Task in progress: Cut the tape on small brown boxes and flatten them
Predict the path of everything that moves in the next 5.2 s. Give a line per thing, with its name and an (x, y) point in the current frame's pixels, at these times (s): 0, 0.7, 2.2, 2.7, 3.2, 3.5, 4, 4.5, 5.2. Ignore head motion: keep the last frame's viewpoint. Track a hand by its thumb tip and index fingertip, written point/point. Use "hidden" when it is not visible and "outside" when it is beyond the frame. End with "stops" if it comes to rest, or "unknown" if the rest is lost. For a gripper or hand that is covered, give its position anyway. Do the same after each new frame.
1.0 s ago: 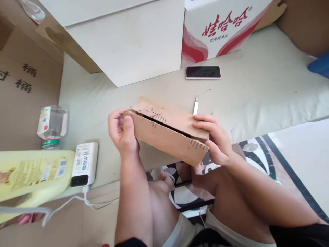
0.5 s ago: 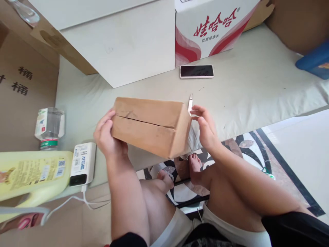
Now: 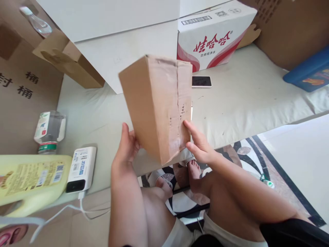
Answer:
small brown cardboard box: (158, 106) (151, 132) (158, 128) (159, 129) (157, 129) (157, 131) (157, 132) (150, 120) (158, 116)
white utility knife: (190, 113) (190, 113) (196, 179) (206, 157) (215, 138) (192, 120) (185, 121) stops
left hand: (132, 120)/(148, 127) (122, 126)/(120, 115) (137, 121)/(137, 121) (138, 122)/(139, 122) (135, 128)/(138, 121) (134, 127)/(138, 120) (134, 127)/(137, 124) (115, 127)/(125, 119) (125, 125)/(124, 131)
right hand: (187, 145)/(180, 121) (186, 149)/(174, 135) (195, 180)/(187, 180) unknown

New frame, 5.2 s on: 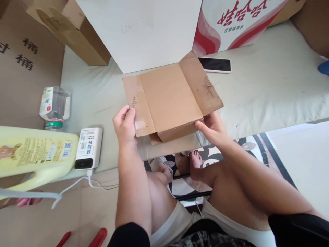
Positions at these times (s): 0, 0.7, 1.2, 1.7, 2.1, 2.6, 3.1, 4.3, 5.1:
small brown cardboard box: (171, 98) (169, 100) (175, 102) (160, 106) (156, 97) (319, 63) (282, 25) stops
small brown cardboard box: (72, 34) (72, 34) (72, 34) (72, 34) (72, 34) (72, 34) (72, 34) hidden (134, 135)
left hand: (133, 106)/(132, 113) (124, 104)/(144, 106) (141, 109)/(139, 102) (119, 103)/(125, 102) (112, 105)/(119, 96) (112, 111)/(114, 111) (119, 104)/(121, 105) (83, 114)/(89, 115) (71, 115)/(85, 108)
right hand: (196, 122)/(195, 106) (196, 117)/(202, 104) (219, 107)/(206, 106) (222, 105)/(214, 100) (203, 113)/(200, 113) (319, 105)/outside (302, 39)/(302, 36) unknown

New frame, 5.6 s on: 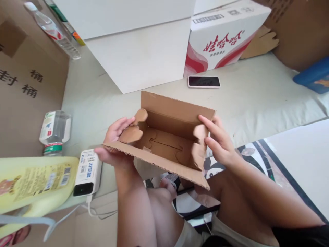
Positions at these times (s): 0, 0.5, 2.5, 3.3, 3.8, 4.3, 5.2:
small brown cardboard box: (162, 141) (177, 140) (181, 134) (194, 148) (189, 168) (182, 159) (209, 136)
white utility knife: hidden hidden hidden hidden hidden (199, 123) (302, 119)
left hand: (78, 148)/(126, 121) (140, 128)/(134, 118) (139, 144)/(138, 134) (185, 162)/(189, 169) (186, 158)/(182, 142) (189, 153)/(185, 133) (220, 133)/(207, 114)
right hand: (204, 137)/(197, 118) (221, 142)/(197, 127) (221, 127)/(203, 119) (235, 171)/(211, 153) (221, 153)/(212, 152) (206, 129)/(202, 126) (286, 127)/(275, 112)

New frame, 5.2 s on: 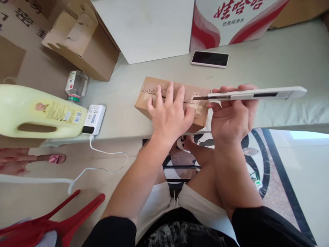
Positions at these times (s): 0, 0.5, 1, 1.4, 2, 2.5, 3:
small brown cardboard box: (174, 104) (181, 105) (181, 105) (182, 104) (185, 108) (162, 111) (166, 106)
white utility knife: (252, 94) (255, 105) (246, 105) (277, 101) (213, 98) (217, 109) (217, 109)
left hand: (187, 106)/(182, 87) (198, 111)/(190, 90) (198, 110)/(191, 90) (192, 108)/(185, 104) (187, 103)/(181, 110) (136, 107)/(135, 116) unknown
right hand: (235, 101)/(232, 86) (235, 102)/(227, 95) (225, 105)/(218, 100) (264, 97)/(261, 91) (215, 104)/(207, 101) (200, 122)/(192, 122) (195, 126)/(189, 114)

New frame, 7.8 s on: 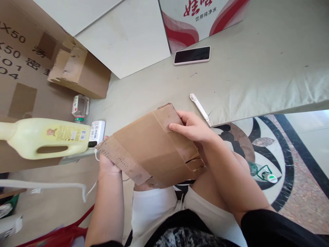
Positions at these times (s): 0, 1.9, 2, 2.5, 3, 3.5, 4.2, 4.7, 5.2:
small brown cardboard box: (152, 146) (212, 44) (242, 37) outside hidden hidden hidden hidden hidden
small brown cardboard box: (81, 72) (81, 72) (81, 72) (81, 72) (81, 72) (81, 72) (99, 100) (153, 118) (165, 110)
left hand: (105, 134)/(117, 133) (157, 123)/(158, 115) (157, 123)/(157, 115) (157, 123)/(157, 115) (157, 123)/(158, 115) (151, 122)/(152, 115) (97, 138)/(88, 133) (103, 123)/(107, 114) (116, 105)/(127, 101)
right hand: (167, 127)/(167, 124) (224, 89)/(233, 89) (246, 90)/(259, 88) (280, 16)/(275, 17) (218, 72)/(218, 64) (103, 94)/(98, 89) (95, 111)/(81, 114) (164, 124)/(162, 130) (191, 107)/(189, 97)

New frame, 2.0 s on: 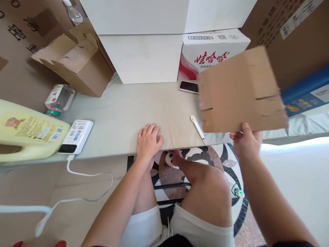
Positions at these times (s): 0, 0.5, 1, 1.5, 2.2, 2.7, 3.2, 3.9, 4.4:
small brown cardboard box: (241, 93) (257, 41) hidden hidden hidden hidden hidden hidden hidden
small brown cardboard box: (78, 62) (78, 62) (78, 62) (78, 62) (102, 100) (161, 129) (172, 124) (170, 130) (163, 100)
left hand: (160, 135)/(160, 127) (160, 134)/(159, 127) (160, 135)/(160, 127) (155, 133)/(157, 126) (103, 140)/(93, 132) (112, 125)/(114, 115) (142, 111)/(146, 109) (144, 115)/(149, 110) (126, 113)/(129, 112)
right hand: (238, 123)/(244, 123) (248, 86)/(245, 85) (213, 105)/(212, 100) (109, 94)/(104, 88) (117, 111)/(100, 110) (189, 136)/(188, 141) (204, 127)/(205, 119) (200, 130)/(193, 121) (183, 132)/(174, 123)

